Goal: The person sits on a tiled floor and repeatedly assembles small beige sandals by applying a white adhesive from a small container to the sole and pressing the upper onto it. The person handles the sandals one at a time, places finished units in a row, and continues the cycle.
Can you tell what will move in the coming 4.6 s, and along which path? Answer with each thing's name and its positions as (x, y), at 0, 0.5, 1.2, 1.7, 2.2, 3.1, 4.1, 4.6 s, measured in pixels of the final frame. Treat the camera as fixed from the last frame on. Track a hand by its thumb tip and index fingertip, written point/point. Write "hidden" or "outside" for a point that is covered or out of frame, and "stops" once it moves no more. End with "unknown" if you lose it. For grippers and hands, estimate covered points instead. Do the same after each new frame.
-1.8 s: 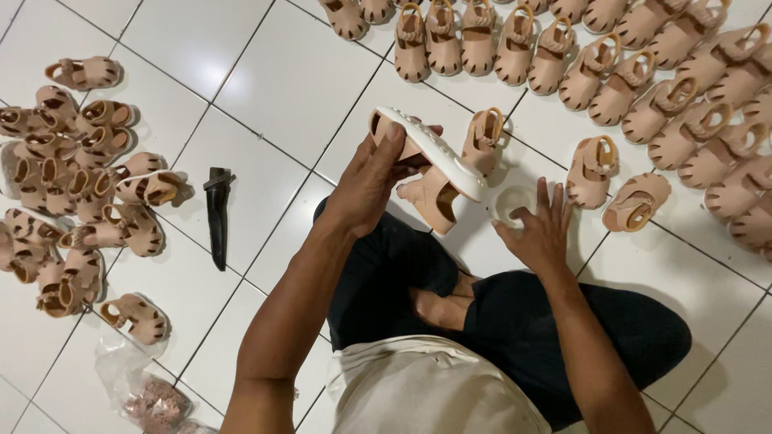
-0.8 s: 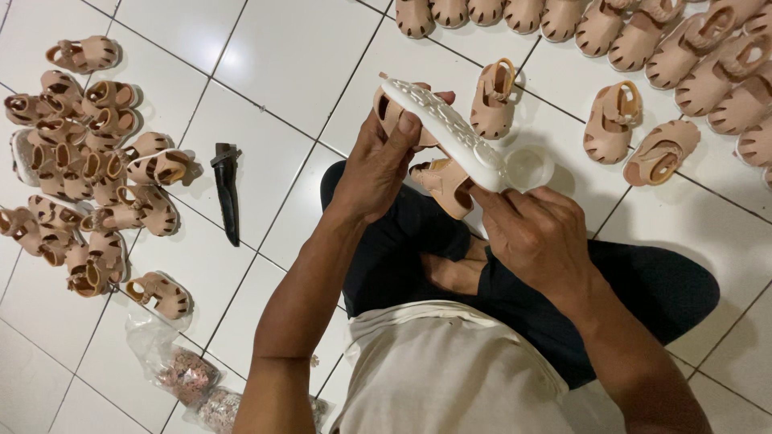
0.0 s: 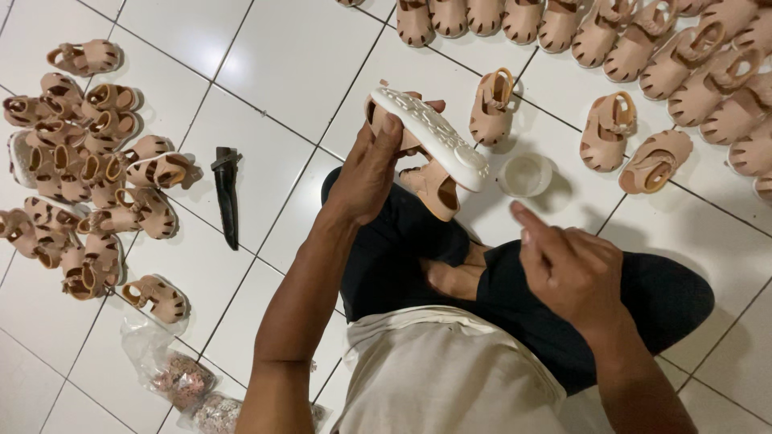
small beige sandal with white sole: (427, 151) (430, 158) (439, 157) (440, 159) (416, 144) (441, 153) (485, 167) (488, 192)
left hand: (393, 114)/(420, 97) (399, 126)/(404, 110) (417, 124)/(418, 117) (424, 132)/(417, 115) (381, 105)/(385, 93) (424, 116)/(415, 104) (467, 203)/(460, 160) (474, 244)/(470, 174)
right hand: (534, 226)/(518, 198) (488, 185)/(514, 171) (494, 212)/(476, 191) (479, 208)/(474, 202) (506, 200)/(519, 183) (480, 201)/(473, 189) (518, 160)/(556, 92) (514, 163)/(520, 112)

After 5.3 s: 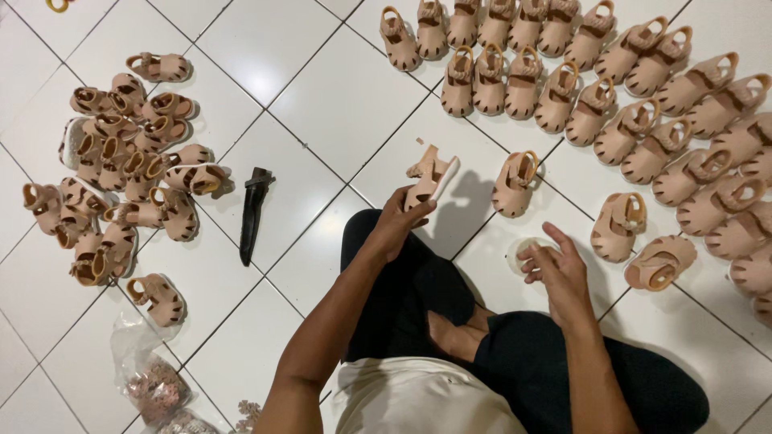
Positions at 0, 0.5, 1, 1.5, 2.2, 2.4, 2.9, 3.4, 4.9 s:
small beige sandal with white sole: (431, 178) (431, 109) (420, 100) (426, 97) stops
small beige sandal with white sole: (515, 183) (515, 183) (515, 183) (514, 185) (491, 213) (493, 226) (492, 253) (468, 253) (491, 272)
left hand: (439, 199)/(422, 185) (441, 134)/(389, 105) (443, 124)/(405, 85) (440, 126)/(408, 97) (494, 220)/(483, 185) (498, 240)/(485, 192) (489, 272)/(505, 233) (466, 261)/(471, 229) (485, 291)/(502, 250)
right hand: (533, 245)/(543, 225) (576, 287)/(601, 268) (565, 287)/(598, 268) (513, 189)/(531, 144) (509, 214)/(551, 168) (505, 228)/(528, 186) (520, 241)/(541, 205) (504, 271)/(531, 252) (547, 264)/(514, 242)

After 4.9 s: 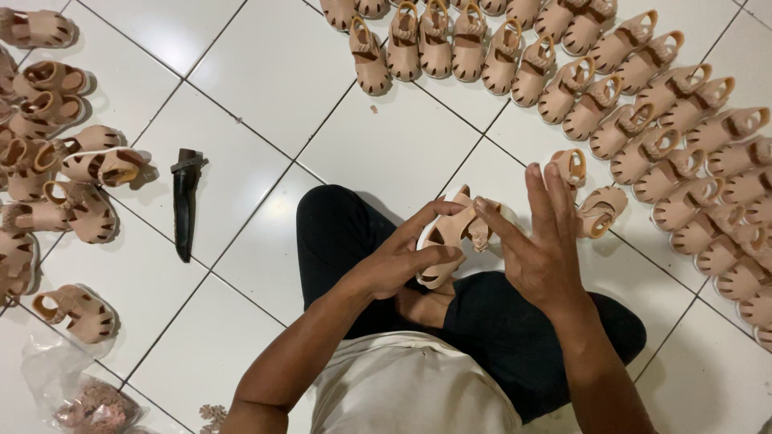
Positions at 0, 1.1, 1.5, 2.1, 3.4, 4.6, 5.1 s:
small beige sandal with white sole: (454, 235) (442, 230) (449, 237) (460, 222) (422, 193) (403, 153) (401, 162)
left hand: (451, 254)/(464, 211) (441, 245)/(448, 205) (449, 255)/(458, 216) (452, 227)/(452, 175) (416, 181)/(414, 166) (400, 147)/(386, 145) (400, 153)/(385, 150)
right hand: (506, 221)/(476, 203) (487, 235)/(491, 223) (491, 222)/(469, 202) (474, 226)/(514, 177) (470, 236)/(489, 209) (444, 217)/(427, 185) (430, 216)/(427, 193)

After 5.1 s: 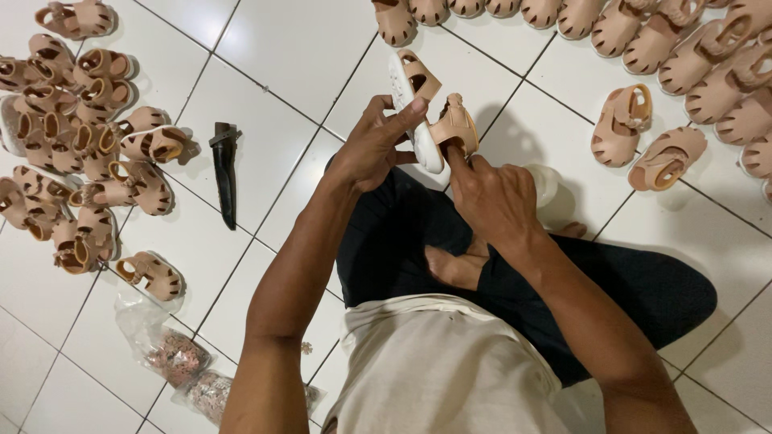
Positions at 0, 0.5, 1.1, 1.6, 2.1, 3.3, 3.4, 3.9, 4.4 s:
small beige sandal with white sole: (431, 116) (416, 113) (412, 116) (429, 132) (434, 137) (443, 194) (440, 185) (380, 73) outside
left hand: (419, 103)/(409, 103) (401, 99)/(399, 105) (395, 100)/(398, 108) (420, 121)/(408, 118) (428, 126)/(413, 120) (446, 181)/(443, 140) (433, 161)/(430, 131) (367, 97)/(364, 58) outside
right hand: (460, 172)/(455, 146) (485, 212)/(477, 182) (514, 200)/(524, 196) (462, 189)/(451, 160) (462, 194)/(458, 167) (451, 183)/(435, 114) (445, 175)/(425, 110) (411, 127)/(422, 18) (560, 168)/(620, 108)

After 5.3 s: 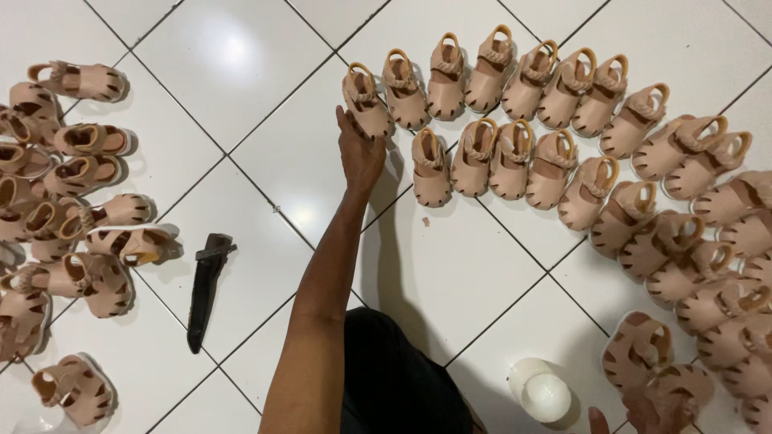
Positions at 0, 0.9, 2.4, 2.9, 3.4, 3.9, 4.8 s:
small beige sandal with white sole: (365, 101) (376, 132) stops
small beige sandal with white sole: (636, 350) (639, 353) (480, 401) (485, 406) outside outside outside
left hand: (387, 119)/(335, 83) (365, 257)/(345, 229) outside/(488, 393) outside/(500, 391) outside/(511, 430) outside outside/(514, 392)
right hand: (572, 387)/(647, 357) (639, 346)/(696, 314) (515, 397)/(545, 364) (525, 408)/(526, 399) outside outside outside

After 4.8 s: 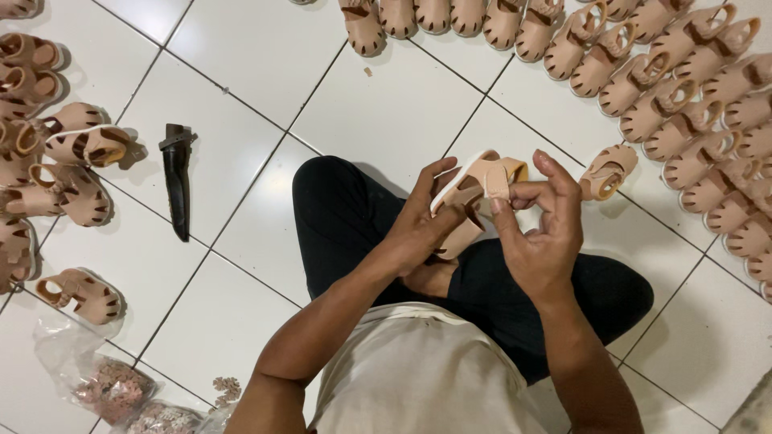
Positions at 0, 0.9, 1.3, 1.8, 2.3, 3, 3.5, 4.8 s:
small beige sandal with white sole: (473, 200) (441, 177) (409, 157) (411, 129) (412, 140) (409, 146) (395, 143) (415, 158)
left hand: (466, 209)/(458, 157) (435, 192)/(417, 139) (398, 147)/(398, 137) (398, 108)/(393, 123) (402, 126)/(397, 133) (395, 128)/(395, 131) (375, 124)/(384, 123) (404, 149)/(384, 133)
right hand: (494, 204)/(537, 159) (490, 200)/(504, 174) (462, 209)/(482, 199) (482, 220)/(473, 195) (451, 201)/(440, 173) (456, 246)/(454, 200) (480, 221)/(488, 225) (452, 222)/(444, 191)

